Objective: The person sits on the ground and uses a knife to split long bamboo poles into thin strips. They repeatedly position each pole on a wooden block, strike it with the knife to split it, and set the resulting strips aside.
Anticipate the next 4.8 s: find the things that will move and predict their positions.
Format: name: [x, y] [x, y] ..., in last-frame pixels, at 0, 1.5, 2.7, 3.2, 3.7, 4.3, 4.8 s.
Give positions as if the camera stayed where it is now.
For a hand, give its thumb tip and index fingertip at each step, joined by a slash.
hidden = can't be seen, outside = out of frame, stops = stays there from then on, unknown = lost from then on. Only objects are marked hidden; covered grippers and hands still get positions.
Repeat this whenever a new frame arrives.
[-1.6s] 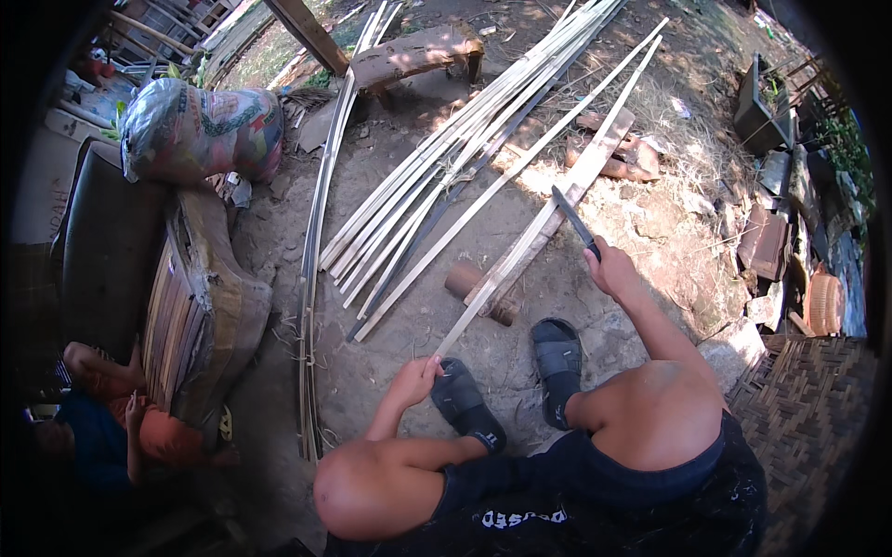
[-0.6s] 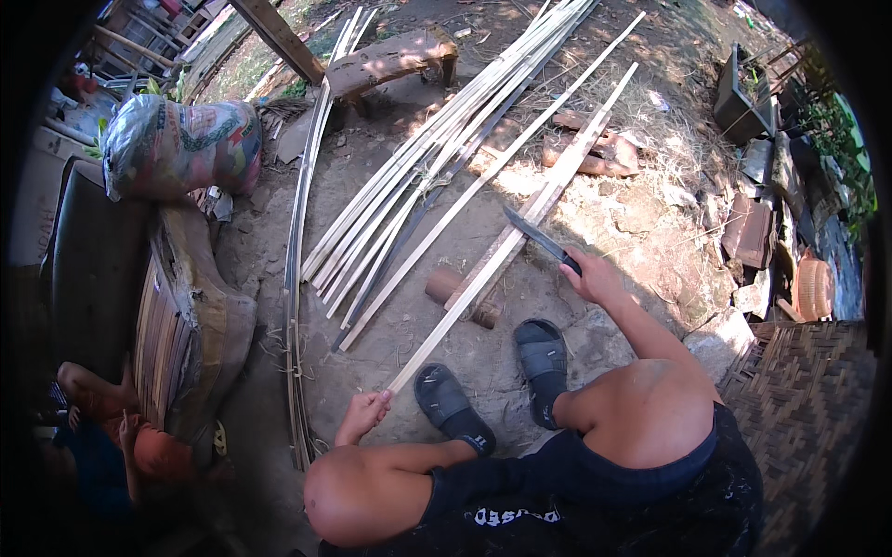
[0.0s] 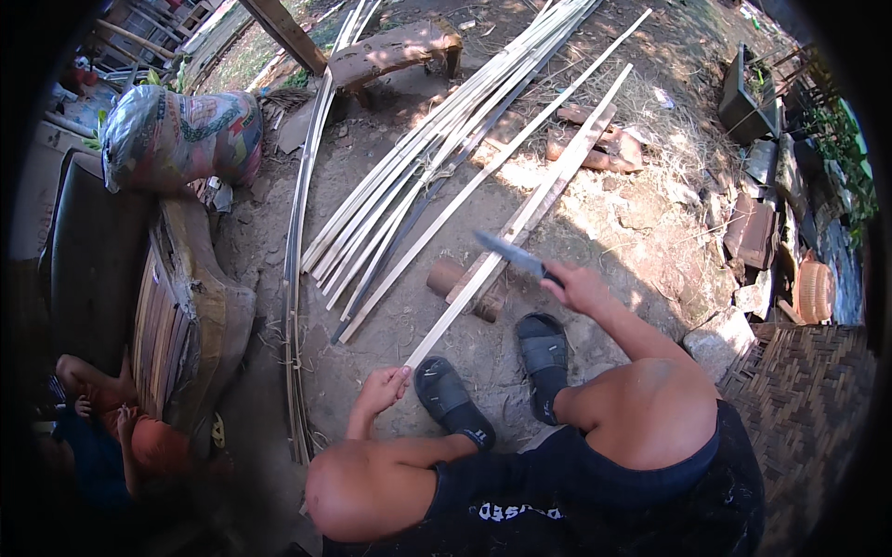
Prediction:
black-handled knife: [520, 259] [513, 270] [492, 296] [550, 234] [575, 217] [547, 238] [565, 223]
long bamboo strip: [467, 292] [449, 314] [440, 331] [422, 350] [420, 346] [393, 375] [390, 390]
left hand: [406, 369]/[407, 387] [417, 344]/[419, 365] [434, 331]/[440, 358] [409, 364]/[413, 385] [422, 349]/[414, 357] [382, 378]/[385, 400] [370, 406]/[374, 422]
right hand: [556, 269]/[560, 256] [549, 285]/[552, 270] [523, 321]/[524, 302] [561, 264]/[567, 250] [588, 247]/[595, 235] [564, 271]/[568, 252] [576, 254]/[581, 241]

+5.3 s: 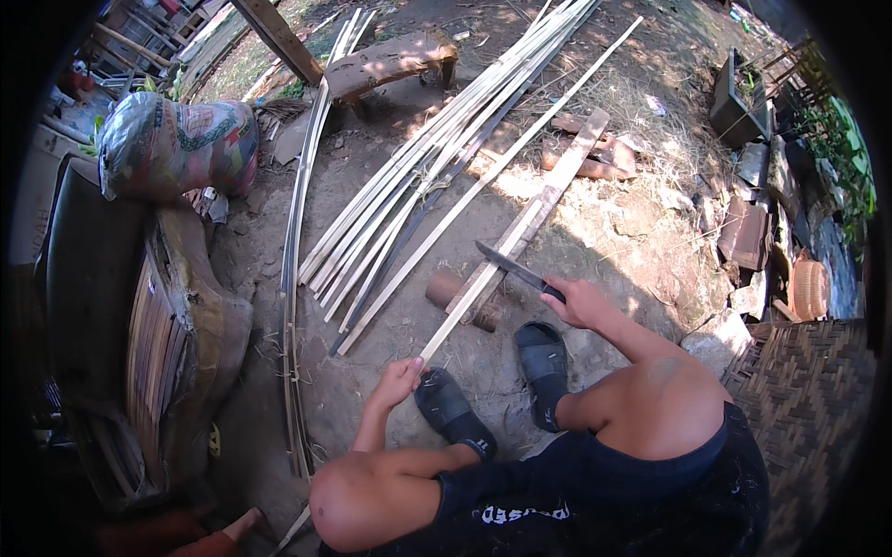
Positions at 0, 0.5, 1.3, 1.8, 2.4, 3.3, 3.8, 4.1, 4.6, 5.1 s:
black-handled knife: [521, 273] [512, 292] [512, 306] [519, 287] [569, 239] [563, 238] [554, 242] [563, 248] [569, 245] [573, 250]
long bamboo strip: [417, 363] [412, 374] [414, 377] [413, 376] [406, 379] [424, 363] [384, 328] [309, 296] [328, 348] [304, 410]
left hand: [419, 359]/[424, 375] [423, 365]/[417, 360] [418, 366]/[420, 392] [419, 363]/[418, 391] [410, 371]/[410, 394] [433, 347]/[433, 358] [387, 324]/[397, 325] [333, 274]/[318, 254] [406, 279]/[399, 266] [349, 363]/[346, 352]
right hand: [548, 302]/[550, 286] [546, 311]/[547, 293] [560, 293]/[562, 276] [556, 297]/[556, 282] [583, 268]/[587, 256] [577, 269]/[581, 256] [569, 268]/[575, 256] [575, 277]/[578, 263] [580, 270]/[581, 256] [581, 271]/[583, 257]

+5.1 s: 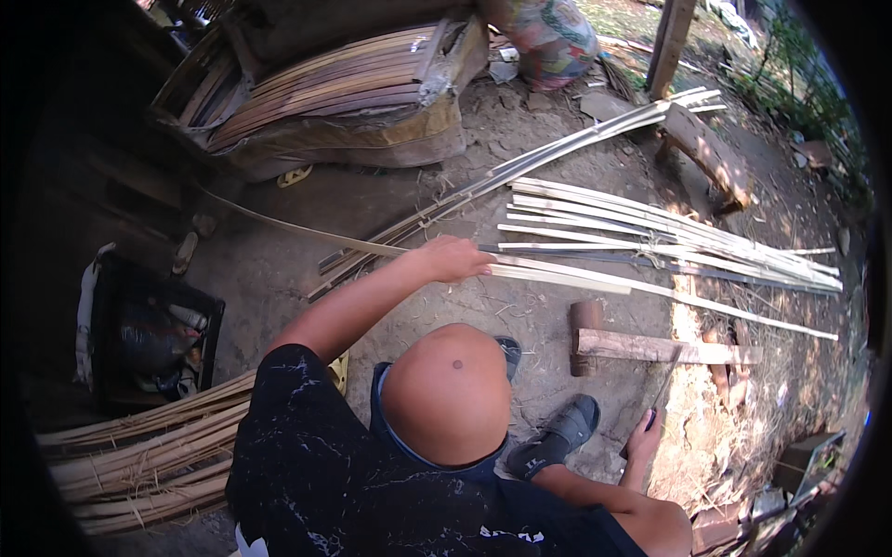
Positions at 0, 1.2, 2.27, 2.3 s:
black-handled knife: [661, 395] [654, 390] [583, 354] [586, 355]
long bamboo strip: [418, 256] [432, 300] stops
long bamboo strip: [669, 294] [724, 236] [676, 365] [678, 367]
left hand: [489, 273]/[491, 264] [531, 211]/[529, 197] [668, 360]/[668, 347] [668, 359]/[668, 348]
right hand: [649, 411]/[658, 406] [633, 414]/[647, 410] [575, 418]/[567, 410] [576, 418]/[568, 410]

